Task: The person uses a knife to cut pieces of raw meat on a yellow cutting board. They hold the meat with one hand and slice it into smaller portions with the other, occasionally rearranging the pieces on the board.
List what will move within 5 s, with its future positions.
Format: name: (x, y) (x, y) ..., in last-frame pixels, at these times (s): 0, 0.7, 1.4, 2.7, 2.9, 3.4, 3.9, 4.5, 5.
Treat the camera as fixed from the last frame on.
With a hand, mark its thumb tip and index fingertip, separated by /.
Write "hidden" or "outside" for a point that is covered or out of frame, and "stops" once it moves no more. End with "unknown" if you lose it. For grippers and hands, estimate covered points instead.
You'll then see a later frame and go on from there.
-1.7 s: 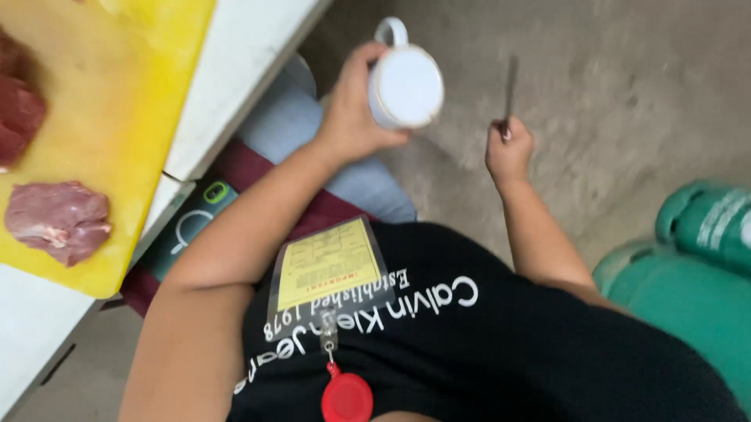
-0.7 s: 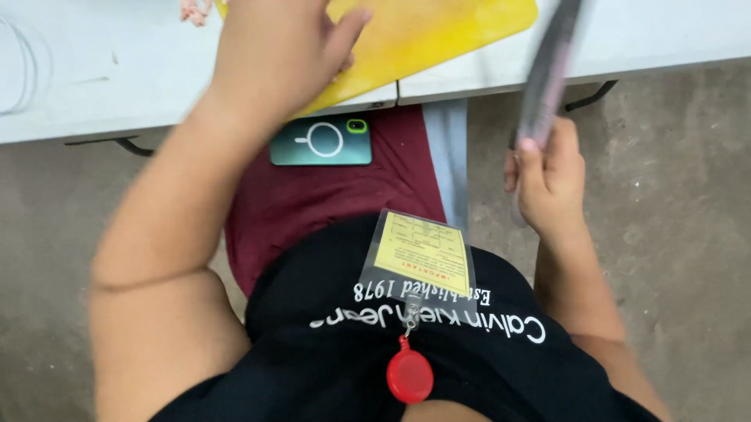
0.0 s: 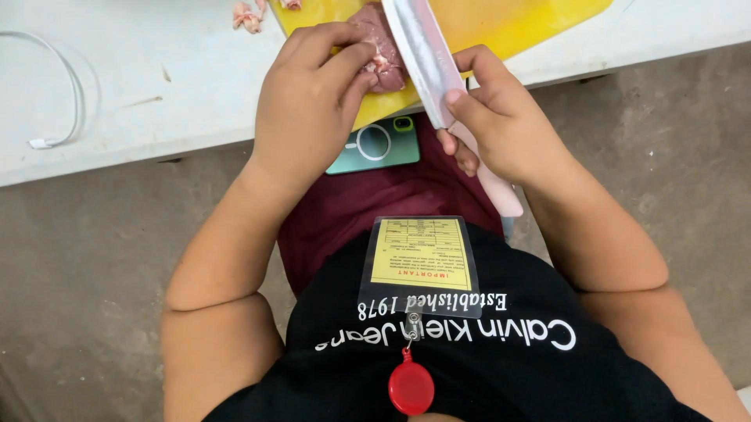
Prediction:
pink-handled kitchen knife: (442, 88) (450, 103) (438, 83) (558, 90) (540, 97) (437, 84) (426, 75) (441, 95) (451, 124)
small chunk of raw meat: (375, 49) (384, 46) (378, 40) (402, 47) (397, 20) (382, 54) (381, 48) (382, 59) (389, 75)
left hand: (368, 69)/(370, 49) (385, 59)/(389, 50) (378, 59)/(384, 47) (390, 16)/(379, 21) (381, 15)/(362, 20) (378, 74)/(376, 59) (376, 69)/(376, 64) (382, 72)/(384, 69) (371, 73)/(375, 72)
right hand: (449, 93)/(444, 85) (458, 111)/(455, 116) (441, 84)/(440, 86) (560, 96)/(552, 97) (539, 109)/(534, 100) (444, 88)/(436, 94) (436, 78)/(429, 74) (446, 98)/(455, 98) (461, 137)/(467, 139)

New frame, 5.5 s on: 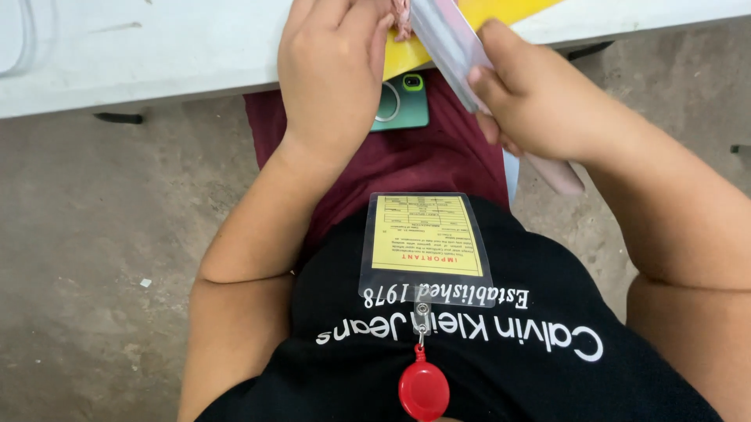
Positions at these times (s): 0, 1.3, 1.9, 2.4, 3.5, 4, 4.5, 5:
pink-handled kitchen knife: (467, 64) (459, 75) (504, 124) (540, 111) (618, 68) (651, 66) (462, 50) (467, 31)
small chunk of raw meat: (401, 14) (420, 7) outside outside outside outside outside outside
thin slice of raw meat: hidden hidden hidden (355, 4) outside outside stops
left hand: (377, 16)/(381, 14) (372, 3)/(383, 10) outside (351, 6)/outside outside outside outside outside
right hand: (474, 73)/(484, 77) (472, 85)/(487, 98) (525, 146)/(545, 155) (559, 146)/(567, 158) (632, 110)/(640, 3) (642, 112)/(699, 9) (484, 83)/outside (477, 29)/outside

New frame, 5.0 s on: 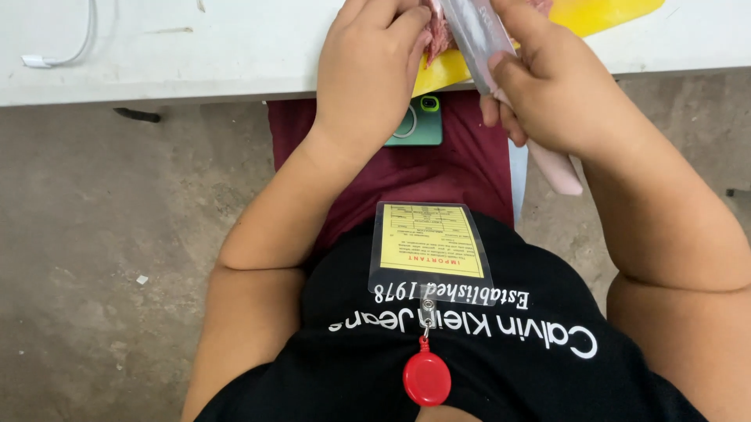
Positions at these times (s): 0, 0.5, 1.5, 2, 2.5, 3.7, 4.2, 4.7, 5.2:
pink-handled kitchen knife: (493, 64) (500, 109) (513, 70) (497, 64) (494, 98) (498, 67) (498, 114) (499, 76) (490, 61)
small chunk of raw meat: (440, 26) (436, 42) (456, 21) (448, 16) (453, 18) (460, 5) (468, 16) (476, 4) outside
left hand: (416, 30)/(422, 20) (407, 29)/(406, 39) (446, 50)/(451, 29) (453, 42)/(452, 23) (443, 39)/(439, 17) (442, 37)/(447, 24) (435, 35)/(439, 24) (441, 38)/(445, 27) (443, 37)/(443, 29)
right hand: (502, 64)/outside (512, 121)/(493, 40) (527, 78)/outside (514, 73)/outside (512, 130)/(503, 51) (516, 84)/outside (516, 136)/(503, 60) (516, 95)/(498, 4) (508, 82)/outside

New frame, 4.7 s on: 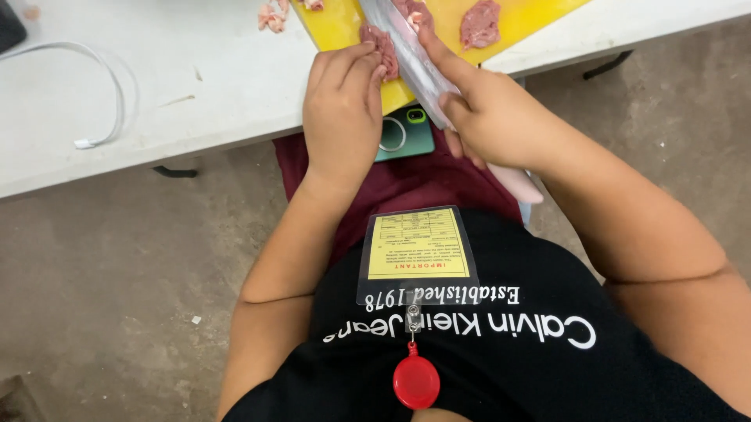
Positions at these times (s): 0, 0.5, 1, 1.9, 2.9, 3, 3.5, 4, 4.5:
pink-handled kitchen knife: (434, 88) (423, 77) (439, 116) (425, 101) (426, 100) (418, 101) (412, 93) (624, 53) (579, 46)
small chunk of raw meat: (395, 33) (392, 26) (395, 35) (397, 27) (414, 34) stops
thin slice of raw meat: hidden hidden hidden hidden (343, 63) (345, 66) (350, 65) outside (485, 4)
left hand: (377, 66)/(379, 57) (378, 65)/(378, 58) (374, 68)/(376, 60) (380, 62)/(374, 57) (358, 58)/(335, 34) (350, 59)/(333, 39) (343, 57)/(326, 43) outside outside
right hand: (450, 101)/(420, 28) (440, 91)/(410, 22) (452, 131)/(426, 64) (447, 122)/(414, 51) (458, 136)/(421, 63) (452, 135)/(409, 62) (455, 139)/(402, 54) (627, 68)/outside (586, 76)/outside

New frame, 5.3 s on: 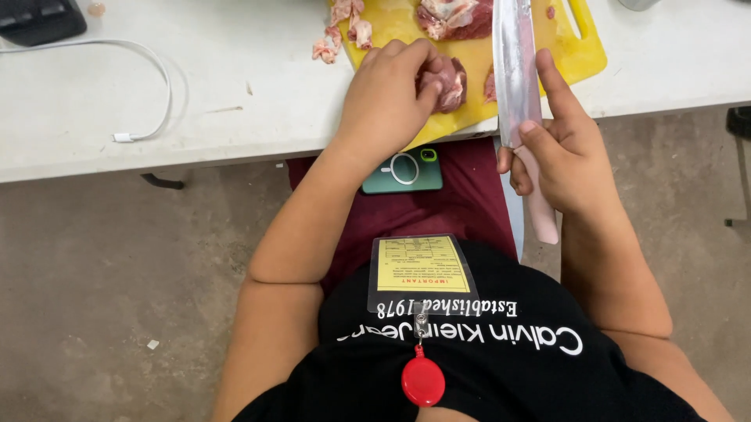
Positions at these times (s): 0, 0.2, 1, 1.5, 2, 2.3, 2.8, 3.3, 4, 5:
pink-handled kitchen knife: (520, 105) (525, 109) (489, 107) (461, 122) (456, 134) (452, 115) (453, 133) (451, 144) (449, 145) (483, 186)
small chunk of raw meat: (441, 83) (443, 84) (445, 88) (429, 86) (426, 88) (422, 85) (437, 82) (442, 84) (439, 82) (443, 88)
left hand: (430, 84)/(430, 78) (442, 83)/(437, 63) (415, 95)/(423, 82) (414, 93)/(423, 82) (414, 94)/(415, 84) (411, 92)/(418, 83) (410, 91)/(415, 83) (408, 90)/(414, 85) (406, 91)/(411, 84) (405, 89)/(409, 80)
right hand: (525, 122)/(546, 50) (529, 120)/(556, 49) (496, 120)/(497, 51) (471, 136)/(468, 69) (475, 159)/(457, 87) (472, 134)/(449, 61) (470, 153)/(450, 86) (467, 160)/(447, 94) (465, 159)/(440, 96) (498, 197)/(456, 134)

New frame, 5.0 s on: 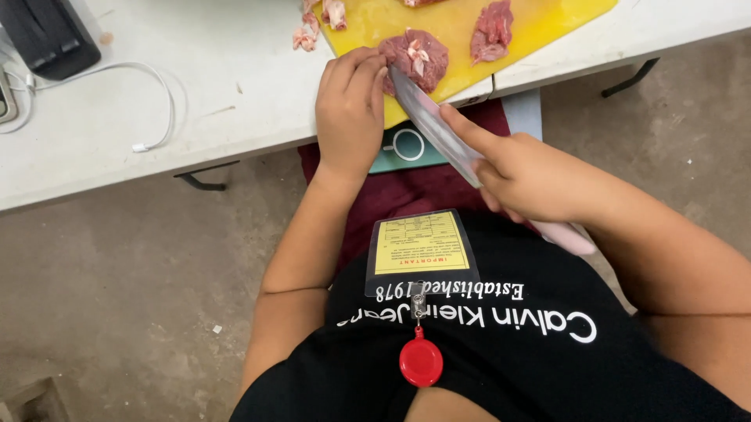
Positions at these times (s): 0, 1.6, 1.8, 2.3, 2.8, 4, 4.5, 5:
pink-handled kitchen knife: (469, 158) (542, 122) (470, 103) (445, 145) (595, 74) (564, 74) (565, 70) (500, 86)
small chunk of raw meat: (414, 61) (412, 65) (412, 65) (412, 65) (412, 65) (418, 66) (421, 67) (431, 63)
thin slice of raw meat: hidden outside (393, 2) outside outside (492, 27) stops
left hand: (380, 69)/(383, 59) outside outside outside outside (409, 46)/(386, 41) (426, 47)/(439, 29) (411, 70)/(414, 48)
right hand: (484, 167)/(438, 107) (561, 143)/(530, 79) (487, 120)/(468, 48) (453, 151)/(423, 87) (598, 81)/outside (567, 88)/outside (563, 89)/outside (506, 104)/(503, 31)

